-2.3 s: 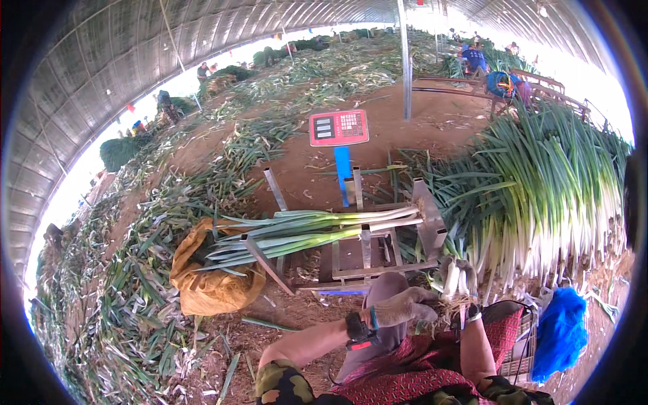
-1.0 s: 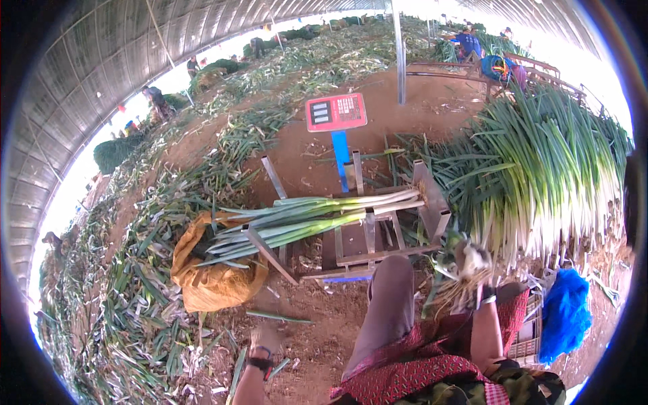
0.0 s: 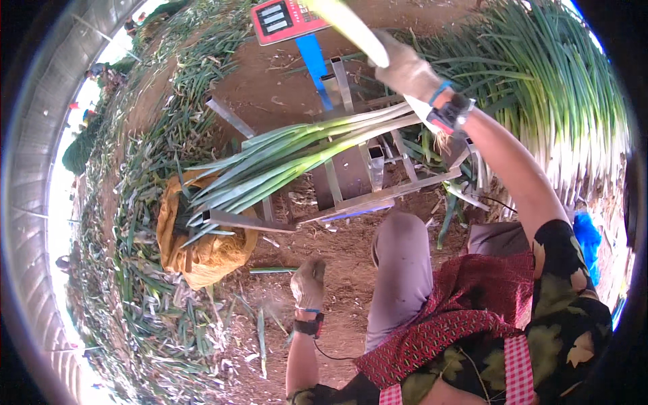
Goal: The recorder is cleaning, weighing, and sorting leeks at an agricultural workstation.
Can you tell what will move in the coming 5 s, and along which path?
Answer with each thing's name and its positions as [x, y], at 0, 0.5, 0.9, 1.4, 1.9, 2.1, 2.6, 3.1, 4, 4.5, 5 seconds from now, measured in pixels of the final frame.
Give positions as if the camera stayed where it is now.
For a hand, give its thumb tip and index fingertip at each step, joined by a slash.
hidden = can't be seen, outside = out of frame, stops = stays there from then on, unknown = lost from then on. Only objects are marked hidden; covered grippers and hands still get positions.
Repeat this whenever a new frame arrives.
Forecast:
bunch of leeks: [342, 20] [330, 159] [349, 149] [348, 152] [347, 146] [349, 152] [348, 156] [344, 146] [378, 138] stops
left hand: [324, 265]/[321, 263] [323, 223]/[315, 209] [336, 182]/[325, 149] [343, 192]/[338, 156] [353, 179]/[338, 150] [343, 178]/[338, 161] [335, 171]/[335, 166] [337, 175]/[330, 161] [360, 134]/[350, 135] [320, 152]/[312, 152] [330, 153]/[322, 154]
right hand: [378, 69]/[377, 42] [378, 151]/[359, 140] [389, 159]/[375, 140] [396, 169]/[387, 142] [404, 164]/[388, 146] [402, 166]/[388, 146] [400, 168]/[388, 145] [401, 162]/[389, 139] [518, 233]/[521, 225] [526, 179]/[536, 170] [531, 166]/[539, 156]

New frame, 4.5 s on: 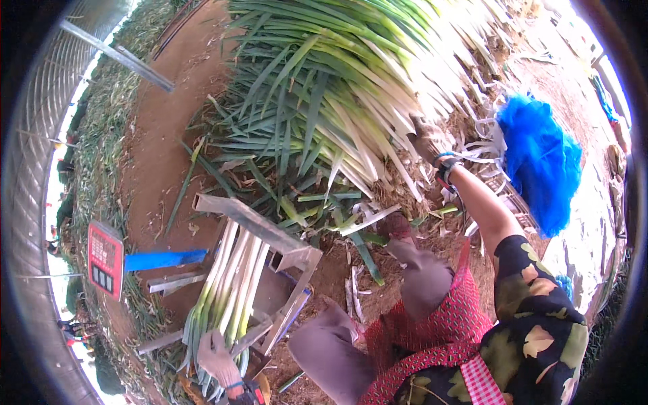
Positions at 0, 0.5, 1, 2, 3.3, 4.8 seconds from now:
bunch of leeks: hidden [396, 70] [370, 95] [372, 98] [372, 111] [353, 207]
left hand: [215, 337]/[213, 337] [218, 338]/[217, 338] [217, 346]/[216, 346] [217, 353]/[216, 352] [199, 366]/[200, 369] [382, 309]/[397, 300]
right hand: [411, 138]/[414, 114] [406, 114]/[405, 93] [386, 136]/[393, 125] [392, 141]/[393, 129] [387, 147]/[391, 129] [370, 208]/[375, 217]

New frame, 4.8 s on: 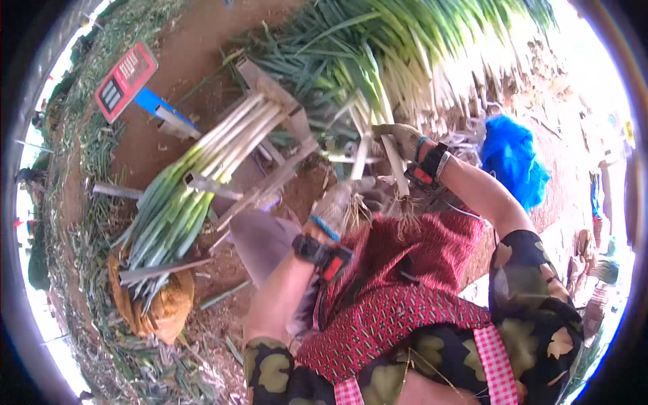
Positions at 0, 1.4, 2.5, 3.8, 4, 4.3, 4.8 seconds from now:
bunch of leeks: [373, 106] [361, 127] [360, 138] [357, 133] [363, 92] [294, 10] [168, 135]
left hand: [370, 182]/[382, 186] [352, 201]/[351, 197] [377, 204]/[374, 205] [396, 190]/[403, 202] [413, 165]/[430, 166] [294, 213]/[286, 195] [220, 264]/[215, 263]
right hand: [377, 126]/[377, 136] [351, 144]/[354, 149] [369, 154]/[365, 163] [374, 136]/[359, 144] [389, 89]/[367, 94] [317, 56]/[295, 50] [237, 114]/[203, 106]

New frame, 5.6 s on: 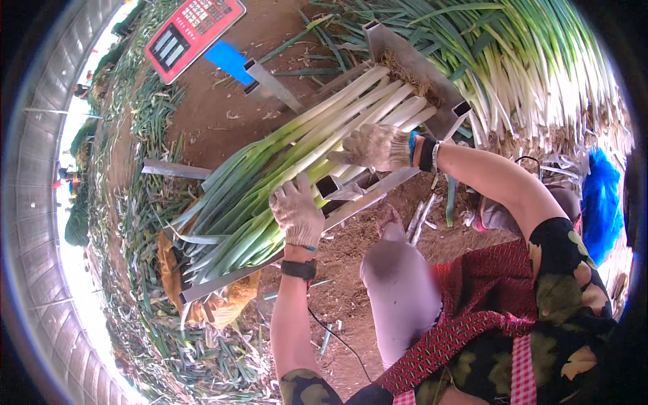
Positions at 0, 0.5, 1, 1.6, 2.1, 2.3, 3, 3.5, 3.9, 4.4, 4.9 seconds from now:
bunch of leeks: [309, 167] [319, 174] [314, 190] [315, 190] [330, 179] [326, 175] stops
thick single leek: hidden hidden hidden hidden hidden hidden hidden hidden hidden [488, 75] [500, 68]
slender single leek: hidden hidden hidden hidden hidden hidden hidden [486, 96] [472, 96] [432, 91] [432, 91]
left hand: [307, 202]/[298, 177] [334, 212]/[308, 189] [323, 202]/[313, 183] [340, 199]/[320, 173] [337, 203]/[319, 178] [337, 198]/[322, 170] [323, 196]/[312, 169] [313, 205]/[301, 176] [300, 226]/[286, 196] [303, 231]/[286, 199] [294, 212]/[302, 198]
right hand: [356, 156]/[342, 151] [366, 162]/[345, 150] [374, 172]/[350, 148] [398, 168]/[378, 139] [400, 176]/[386, 148] [399, 177]/[386, 148] [408, 161]/[388, 138] [503, 124]/[503, 111] [477, 128]/[484, 125] [486, 103]/[493, 102] [512, 105]/[508, 114]

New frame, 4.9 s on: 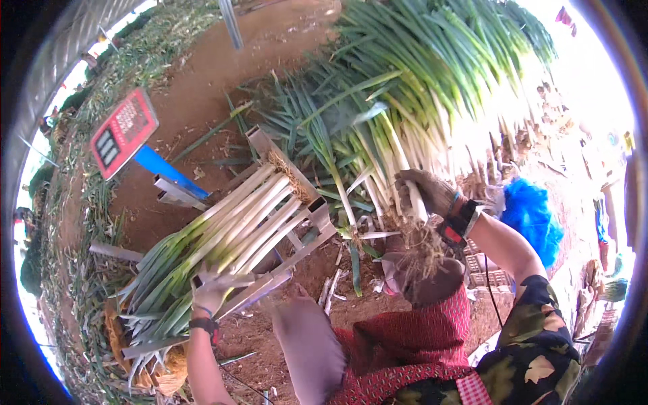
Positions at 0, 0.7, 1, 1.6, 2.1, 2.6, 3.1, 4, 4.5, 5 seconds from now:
thick single leek: [393, 142] [490, 279] [517, 283] [141, 230] [163, 256] [239, 276] [242, 273] [237, 271] stops
left hand: [223, 287]/[229, 275] [453, 219]/[475, 179] [445, 214]/[480, 198] [140, 187]/[132, 164] [144, 274]/[143, 270] [238, 292]/[220, 275] [242, 294]/[223, 276] [221, 248]/[218, 243] [192, 291]/[191, 289] [159, 304]/[158, 305]
right hand: [406, 175]/[403, 183] [495, 292]/[474, 301] [494, 354]/[475, 337] [414, 228]/[408, 182] [237, 205]/[224, 194] [301, 227]/[285, 215] [304, 248]/[292, 223] [414, 189]/[408, 180] [349, 220]/[358, 217] [379, 207]/[382, 202]

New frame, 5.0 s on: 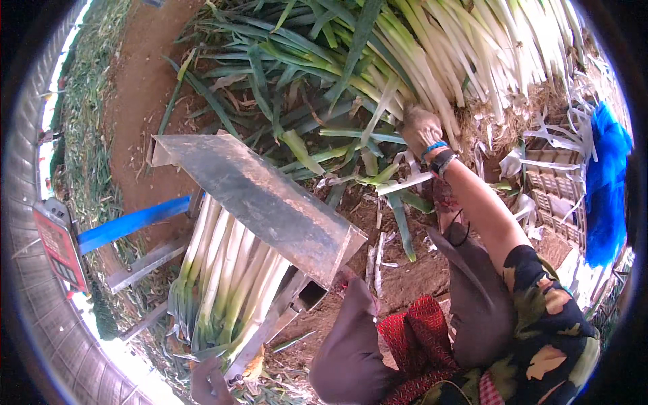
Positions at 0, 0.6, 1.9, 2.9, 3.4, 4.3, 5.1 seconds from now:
small bunch of leeks: [370, 93] [370, 90] [389, 88] [417, 241] [411, 244] [398, 203] [398, 215]
left hand: [200, 388]/[201, 383] [198, 392]/[199, 389] [224, 360]/[223, 356] [432, 303]/[436, 280] [401, 295]/[405, 290] [414, 257]/[412, 254] [385, 291]/[393, 284]
right hand: [406, 129]/[408, 119] [403, 128]/[407, 119] [407, 120]/[424, 93] [424, 256]/[416, 260] [438, 265]/[434, 254] [411, 250]/[418, 260] [408, 249]/[405, 250]

